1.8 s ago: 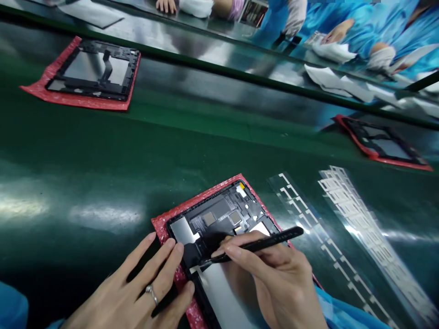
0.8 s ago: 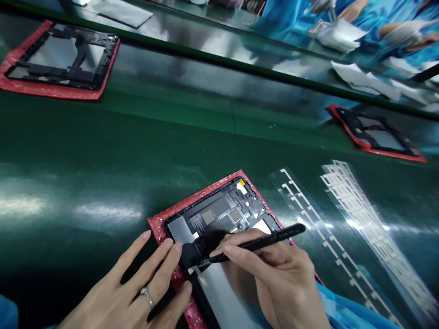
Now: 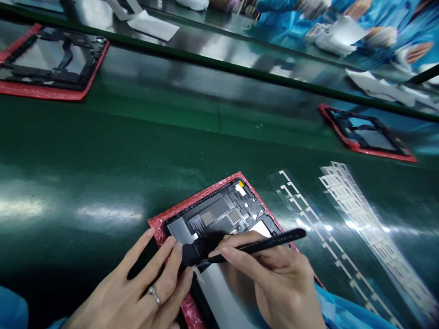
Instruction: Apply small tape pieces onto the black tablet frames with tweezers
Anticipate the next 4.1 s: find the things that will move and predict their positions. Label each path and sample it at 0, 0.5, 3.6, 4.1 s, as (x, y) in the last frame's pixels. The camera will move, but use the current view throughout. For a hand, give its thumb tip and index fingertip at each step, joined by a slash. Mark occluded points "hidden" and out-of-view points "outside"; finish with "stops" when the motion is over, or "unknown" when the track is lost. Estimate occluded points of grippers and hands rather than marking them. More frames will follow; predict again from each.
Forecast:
black tweezers: (255, 247) (260, 253) hidden (344, 151)
black tablet frame on red bubble wrap: (226, 257) (226, 257) (202, 55) (140, 33)
left hand: (186, 312)/(192, 271) (193, 325)/(198, 270) (182, 108)/(176, 84) (281, 193)/(283, 180)
right hand: (224, 247)/(221, 253) (233, 254)/(233, 259) unknown

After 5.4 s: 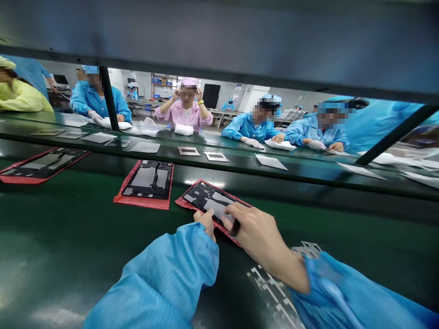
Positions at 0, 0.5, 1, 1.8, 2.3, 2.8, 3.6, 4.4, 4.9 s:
black tweezers: (235, 228) (396, 311) (298, 255) (286, 244) (363, 316) outside outside stops
black tablet frame on red bubble wrap: (215, 206) (194, 300) (213, 322) outside outside outside stops
small white tape piece: hidden hidden hidden hidden (296, 315) outside outside outside outside
right hand: (226, 217)/(225, 222) (333, 288)/(327, 288) (282, 243)/(282, 252) (274, 233)/(272, 240) (325, 300)/(329, 309) outside outside outside outside

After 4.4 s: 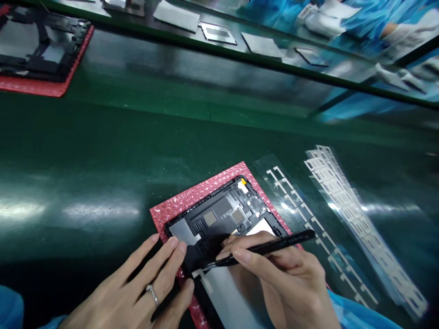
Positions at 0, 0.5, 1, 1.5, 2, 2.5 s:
black tweezers: (261, 249) (260, 249) (263, 251) (266, 253) (280, 260) (268, 263)
left hand: (172, 317)/(192, 285) (174, 322)/(191, 284) (185, 319)/(195, 274) (187, 321)/(200, 271) outside/(207, 271) (190, 323)/(200, 268)
right hand: (236, 249)/(234, 253) (233, 246)/(230, 252) (234, 250)/(231, 254) (234, 250)/(230, 255) (251, 259)/(252, 262) (236, 263)/(237, 265)

